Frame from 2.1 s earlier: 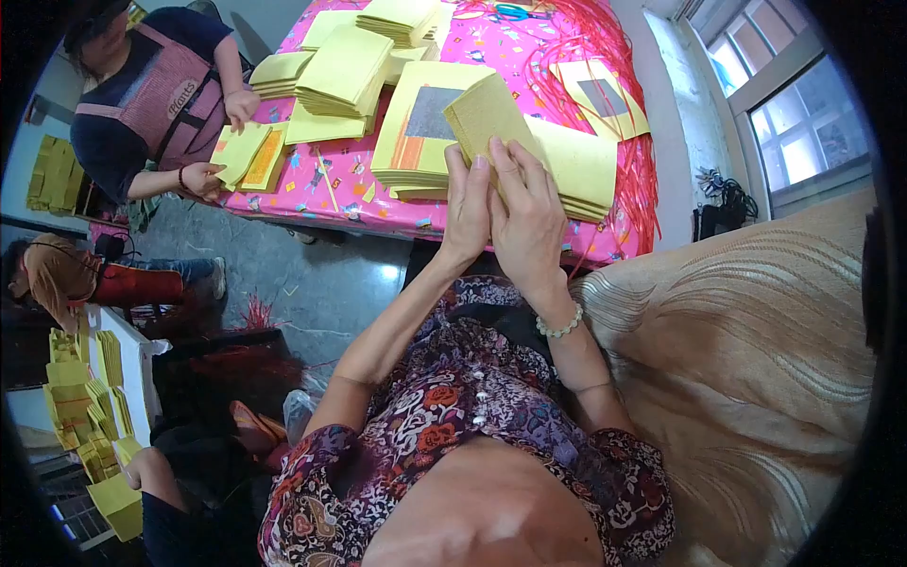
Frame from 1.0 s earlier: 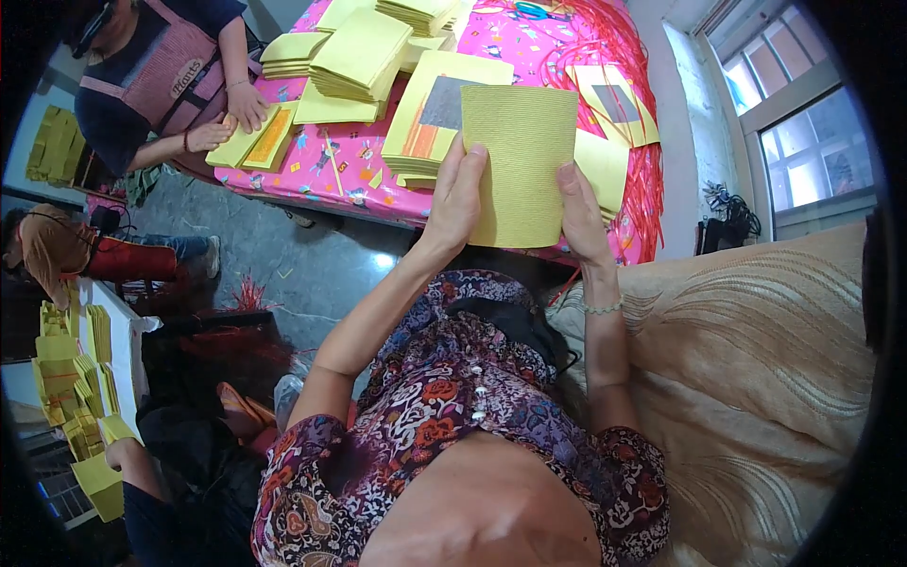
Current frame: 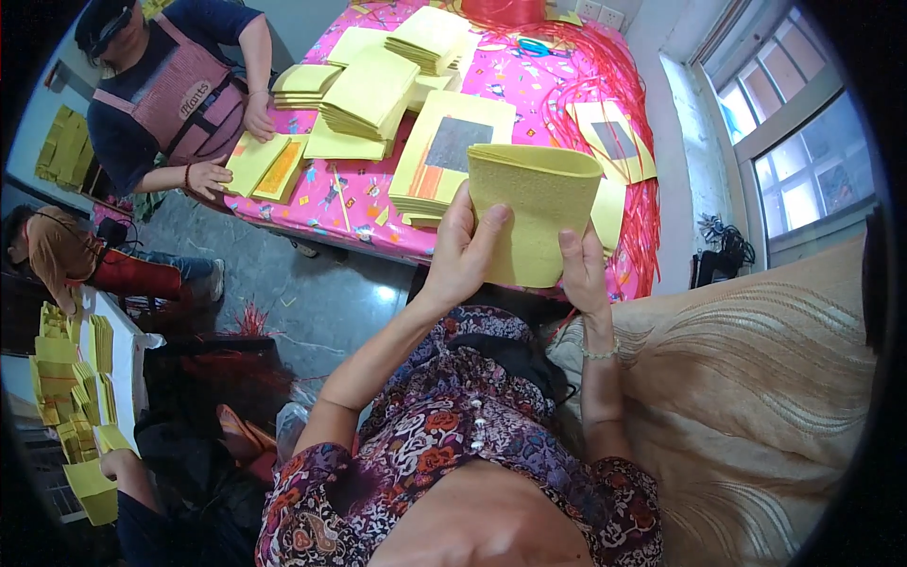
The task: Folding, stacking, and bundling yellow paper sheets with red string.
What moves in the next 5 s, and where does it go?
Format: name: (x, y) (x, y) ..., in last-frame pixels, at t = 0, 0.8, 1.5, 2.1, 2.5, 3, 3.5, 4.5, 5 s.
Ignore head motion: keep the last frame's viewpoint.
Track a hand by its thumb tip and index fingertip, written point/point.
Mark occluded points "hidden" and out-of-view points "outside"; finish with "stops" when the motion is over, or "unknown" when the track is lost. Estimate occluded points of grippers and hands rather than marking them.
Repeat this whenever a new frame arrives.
folded yellow paper bundle: (533, 213) (530, 178) (528, 167) (524, 159) (523, 154) (524, 148) (529, 181) (537, 214) (525, 227)
left hand: (506, 204)/(506, 181) (518, 153)/(524, 156) (516, 142)/(522, 143) (509, 136)/(509, 146) (510, 131)/(512, 134) (508, 126)/(511, 130) (506, 167)/(503, 151) (503, 209)/(494, 192) (499, 212)/(493, 199)
right hand: (562, 229)/(554, 196) (562, 173)/(538, 168) (563, 158)/(538, 158) (553, 147)/(533, 157) (561, 149)/(544, 161) (562, 145)/(541, 152) (554, 184)/(544, 166) (560, 219)/(558, 190) (572, 205)/(563, 189)

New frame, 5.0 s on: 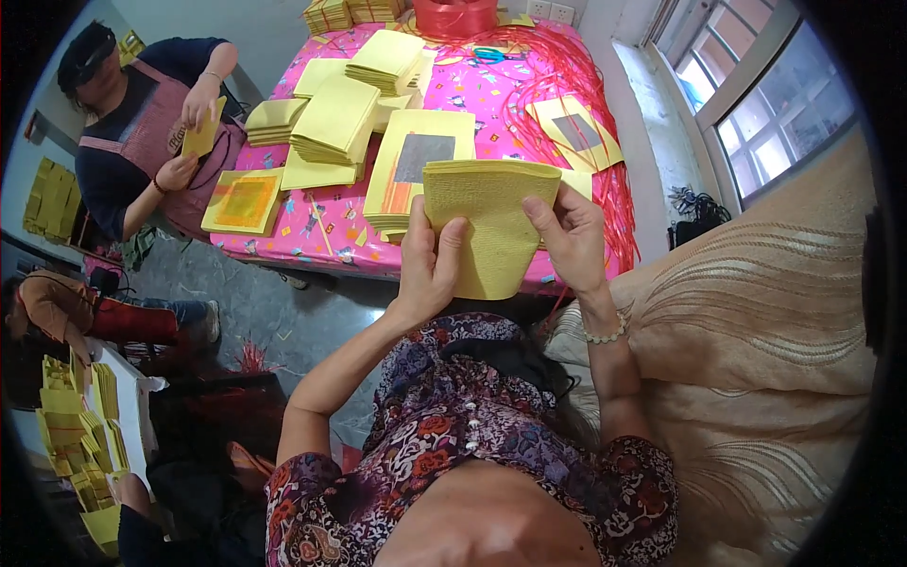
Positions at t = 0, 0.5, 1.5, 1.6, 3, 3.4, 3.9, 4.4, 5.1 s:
folded yellow paper bundle: (489, 227) (502, 240) (484, 235) (481, 236) (477, 211) (480, 209) (478, 244) (552, 203) (542, 203)
left hand: (461, 217)/(455, 206) (463, 220)/(461, 205) (454, 215)/(461, 196) (452, 214)/(460, 198) (456, 172)/(465, 176) (460, 163)/(465, 166) (445, 211)/(454, 208) (518, 187)/(509, 180) (517, 186)/(507, 165)
right hand: (530, 199)/(520, 184) (537, 195)/(527, 196) (505, 222)/(492, 223) (503, 224)/(490, 226) (515, 225)/(507, 235) (520, 220)/(511, 233) (499, 276)/(492, 274) (584, 202)/(577, 192) (570, 210)/(569, 210)

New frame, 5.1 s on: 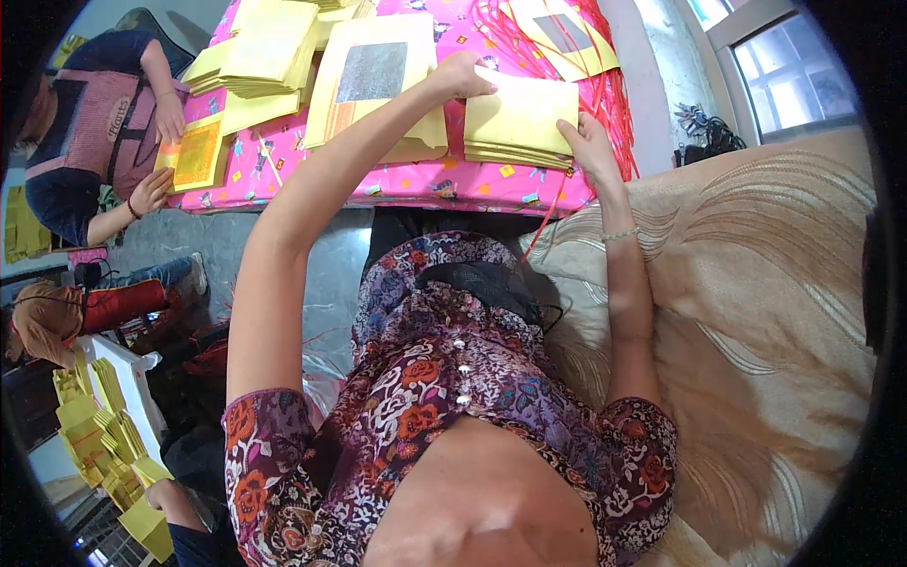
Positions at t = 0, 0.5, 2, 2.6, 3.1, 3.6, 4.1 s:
left hand: (495, 92)/(482, 69) (493, 97)/(475, 77) (516, 123)/(508, 91) (522, 103)/(507, 88) (380, 130)/(373, 96) (357, 145)/(314, 89) (353, 147)/(318, 96)
right hand: (558, 119)/(557, 118) (552, 127)/(574, 118) (551, 128)/(576, 108) (565, 105)/(579, 96) (484, 97)/(493, 77) (404, 58)/(409, 31) (373, 17)/(387, 16)

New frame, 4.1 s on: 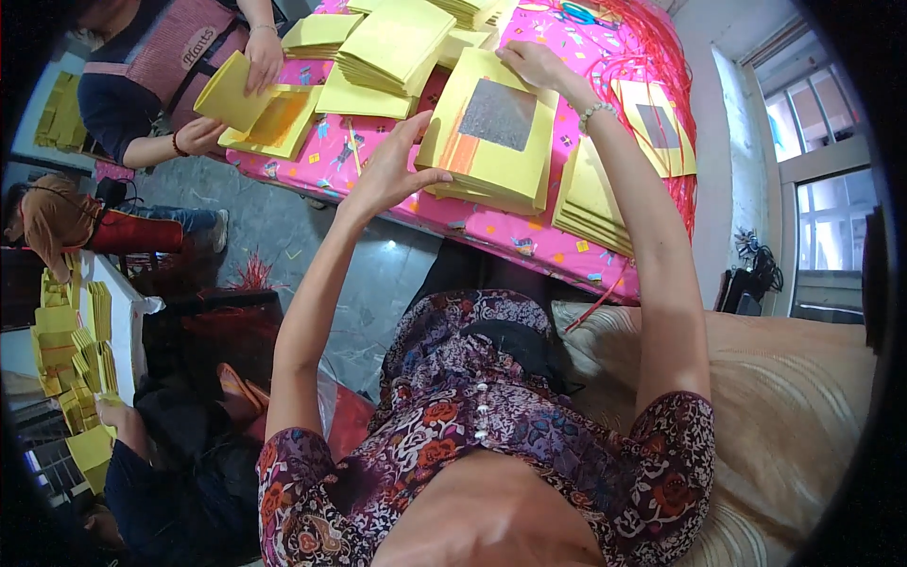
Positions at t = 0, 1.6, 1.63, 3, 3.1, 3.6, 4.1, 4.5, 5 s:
yellow paper bundle with silver patch: (493, 119) (492, 117) (492, 117) (492, 92) (494, 87) (499, 81) (498, 76) (502, 71) (549, 83)
left hand: (449, 178)/(429, 113) (448, 165)/(450, 158) (448, 165)/(450, 158) (451, 91)/(442, 74) (452, 87)/(437, 73) (471, 85)/(441, 62) (471, 84)/(438, 66) (474, 75)/(451, 67) (509, 123)/(483, 119)
right hand: (496, 52)/(506, 55) (495, 172)/(510, 167) (496, 171)/(511, 167) (535, 133)/(539, 123) (535, 120)/(541, 113) (533, 101)/(545, 118) (530, 105)/(548, 110) (532, 102)/(552, 107) (541, 121)/(533, 102)

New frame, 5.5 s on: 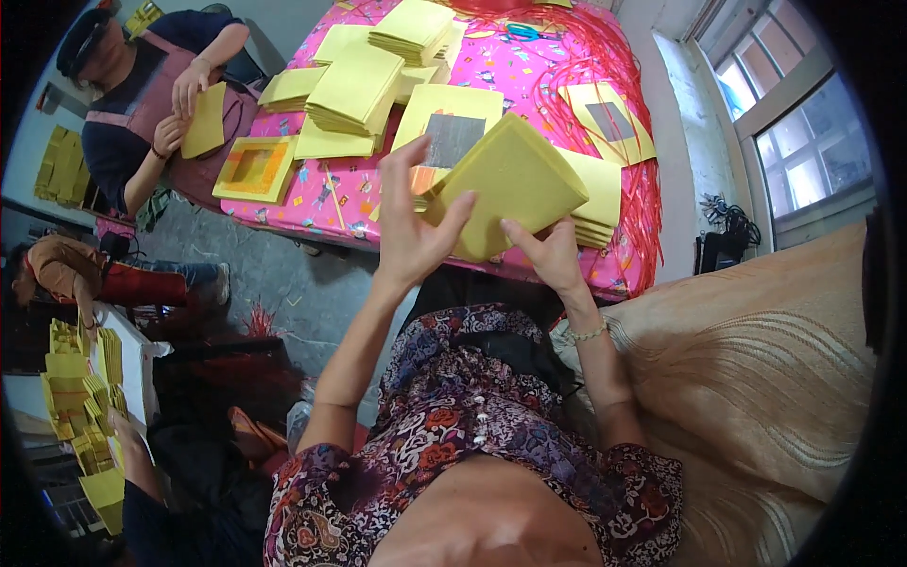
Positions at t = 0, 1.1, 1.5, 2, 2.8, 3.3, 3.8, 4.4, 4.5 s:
yellow paper bundle with silver patch: (506, 187) (514, 216) (517, 219) (525, 220) (522, 234) (522, 202) (527, 193) (526, 182) (526, 181)
left hand: (465, 194)/(425, 139) (492, 214)/(488, 201) (497, 224)/(495, 203) (501, 217)/(500, 192) (490, 240)/(486, 205) (506, 197)/(512, 191) (512, 177)/(520, 182) (512, 165)/(519, 167) (513, 167)/(521, 160)
right hand: (506, 221)/(509, 202) (532, 224)/(541, 199) (572, 226)/(537, 203) (571, 227)/(545, 206) (567, 271)/(550, 231) (570, 203)/(543, 208) (570, 192)/(547, 191) (567, 179)/(544, 181) (570, 183)/(548, 183)

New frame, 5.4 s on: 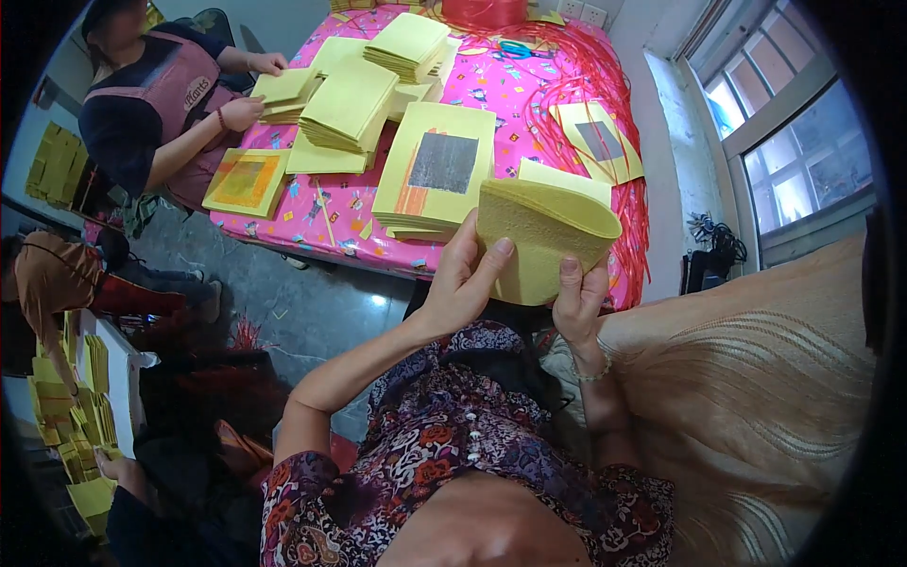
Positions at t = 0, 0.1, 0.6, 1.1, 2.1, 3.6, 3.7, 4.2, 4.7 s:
yellow paper bundle with silver patch: (541, 242) (540, 240) (525, 242) (495, 252) (495, 226) (555, 198) (555, 201) (544, 221) (547, 216)
left hand: (510, 243)/(514, 210) (508, 241)/(512, 210) (497, 234)/(502, 212) (466, 242)/(469, 217) (475, 208)/(482, 189) (544, 173)/(539, 159) (543, 178)/(537, 163) (531, 203)/(531, 184) (538, 197)/(537, 179)
right hand: (569, 256)/(573, 223) (567, 255)/(569, 220) (568, 231)/(558, 221) (549, 219)/(544, 232) (524, 254)/(523, 277) (590, 207)/(593, 209) (589, 211)/(593, 214) (578, 229)/(597, 223) (583, 224)/(591, 218)

